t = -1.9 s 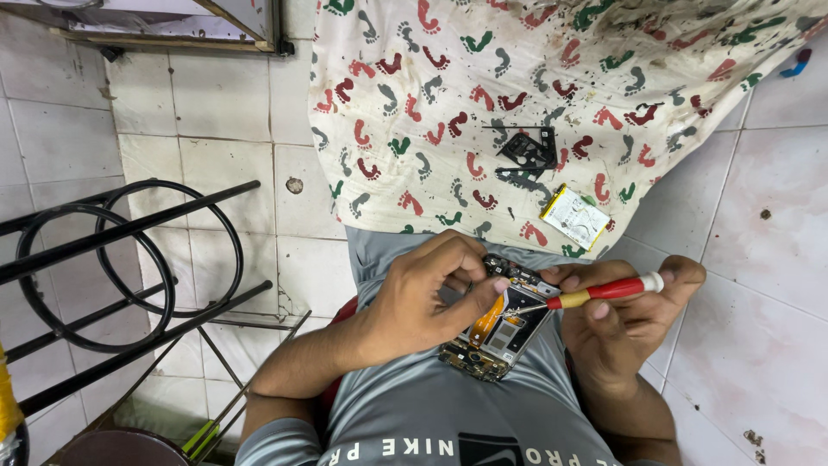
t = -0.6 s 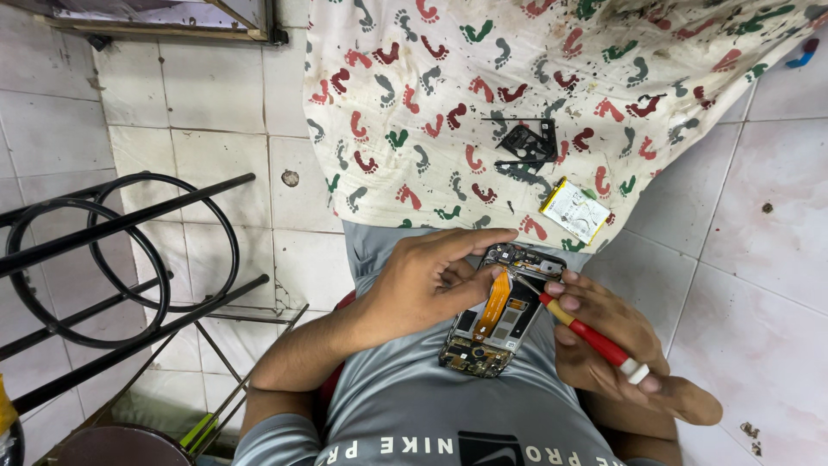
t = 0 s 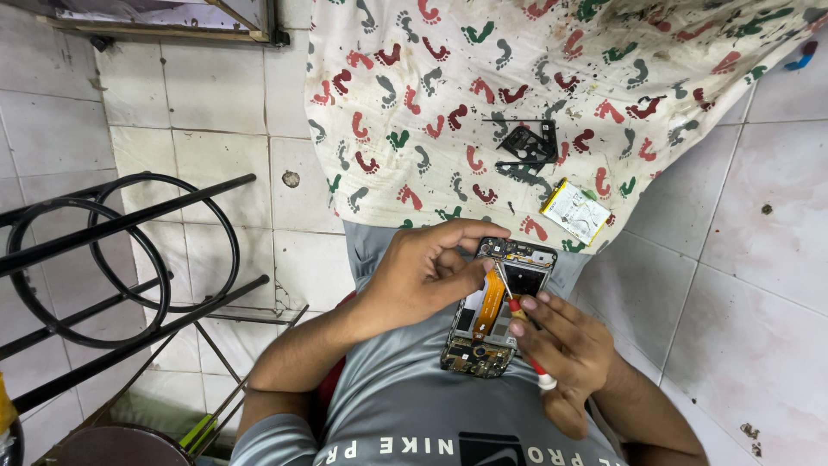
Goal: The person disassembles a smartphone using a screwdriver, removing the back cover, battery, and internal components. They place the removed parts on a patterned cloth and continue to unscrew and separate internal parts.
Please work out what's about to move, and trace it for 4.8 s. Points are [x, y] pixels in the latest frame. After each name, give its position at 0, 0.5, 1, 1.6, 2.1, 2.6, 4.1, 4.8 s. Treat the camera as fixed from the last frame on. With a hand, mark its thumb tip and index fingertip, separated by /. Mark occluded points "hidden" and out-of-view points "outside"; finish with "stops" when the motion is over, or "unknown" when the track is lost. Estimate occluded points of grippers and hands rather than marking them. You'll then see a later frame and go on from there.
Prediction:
opened smartphone frame: [499, 308] [501, 307] [493, 303] [496, 308] [501, 303] [503, 307] [500, 325] [496, 329]
red and yellow screwdriver: [524, 324] [552, 314] [498, 281] [541, 322] [506, 294] [508, 295] hidden [499, 225]
circuit board with orange flex cable: [476, 356] [478, 356] [475, 354] [480, 357] [480, 354] [488, 358] [487, 373] [486, 377]
left hand: [481, 273]/[499, 233] [489, 269]/[504, 230] [473, 262]/[489, 224] [481, 267]/[498, 228] [479, 265]/[497, 224] [480, 268]/[494, 229] [494, 291]/[488, 198] [495, 305]/[487, 204]
right hand: [523, 347]/[525, 329] [539, 321]/[577, 362] [502, 336]/[523, 343] [531, 336]/[555, 349] [508, 357]/[525, 355] [517, 345]/[545, 358] [524, 286]/[500, 248] [534, 290]/[509, 263]

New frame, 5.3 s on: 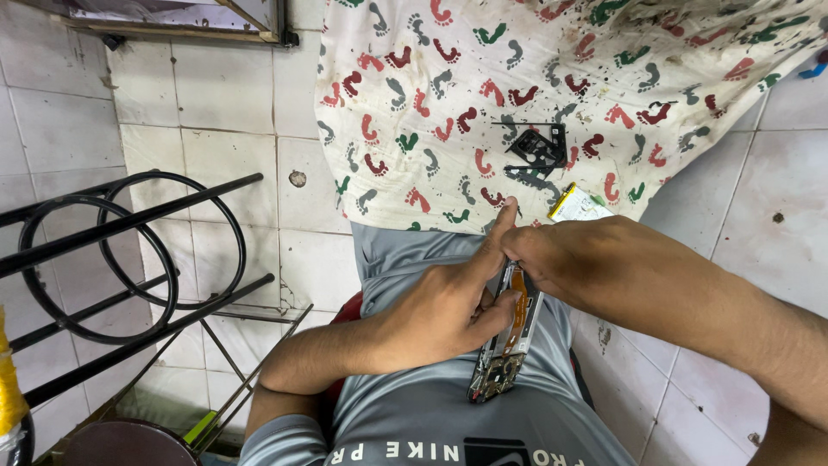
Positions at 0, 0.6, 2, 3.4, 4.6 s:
left hand: [510, 304]/[501, 201] [505, 313]/[501, 203] [504, 319]/[506, 220] [509, 320]/[512, 222] [507, 315]/[510, 208]
right hand: [541, 288]/[524, 258] [534, 289]/[519, 265] [530, 274]/[521, 227] [524, 292]/[504, 242] [522, 298]/[512, 251]

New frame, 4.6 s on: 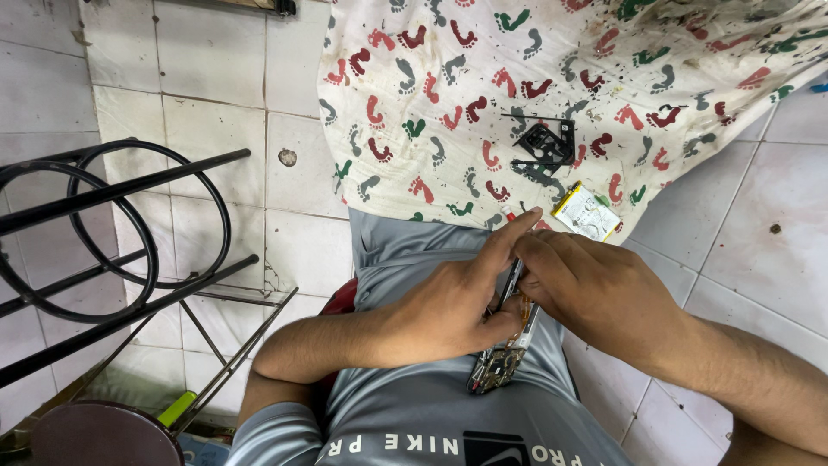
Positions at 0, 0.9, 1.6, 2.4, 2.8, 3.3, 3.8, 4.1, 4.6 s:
opened smartphone frame: [510, 324] [515, 321] [515, 317] [523, 307] [531, 313] [534, 310] [519, 277] stops
circuit board with orange flex cable: [495, 366] [496, 364] [494, 361] [495, 349] [502, 355] [509, 356] [507, 320] [499, 318] [511, 313]
left hand: [514, 313]/[525, 206] [514, 308]/[528, 209] [515, 308]/[530, 208] [506, 293]/[550, 247] [512, 304]/[556, 235] [509, 329]/[556, 233] [514, 265]/[529, 207] [529, 274]/[531, 207] [522, 296]/[540, 204]
right hand: [529, 296]/[524, 250] [543, 289]/[532, 261] [533, 279]/[543, 252] [534, 346]/[529, 328] [552, 364]/[561, 360] [619, 330]/[639, 340] [679, 365]/[720, 366] [578, 269]/[569, 250] [539, 254]/[528, 232]

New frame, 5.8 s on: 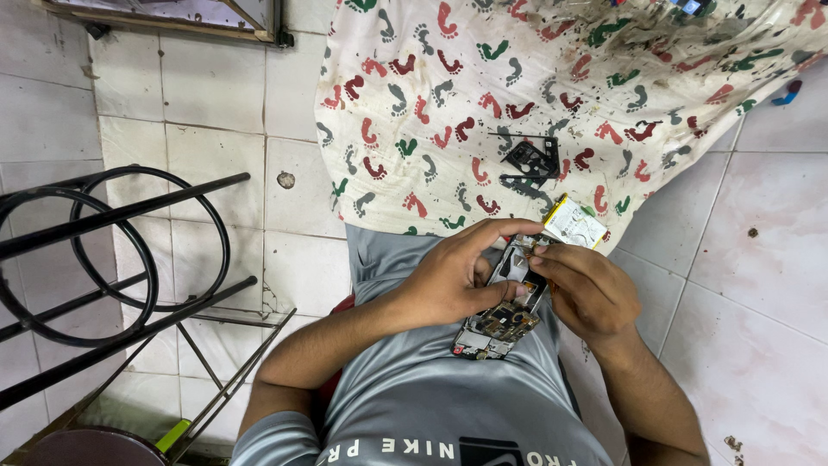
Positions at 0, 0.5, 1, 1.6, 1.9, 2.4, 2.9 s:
opened smartphone frame: [506, 295] [508, 290] [467, 217] [459, 237] [474, 274] [482, 290] [466, 263]
circuit board with orange flex cable: [503, 320] [505, 312] [561, 266] [515, 179] [517, 177] [534, 172] [534, 172]
left hand: [520, 295]/[535, 226] [517, 282]/[528, 212] [468, 203]/[456, 144] [463, 205]/[464, 157] [472, 254]/[492, 205] [482, 243]/[511, 233] [465, 208]/[486, 190]
right hand: [546, 262]/[539, 257] [544, 277]/[540, 274] [617, 237]/[609, 240] [528, 192]/[515, 172] [551, 209]/[550, 184] [515, 268]/[527, 242] [545, 226]/[546, 213]

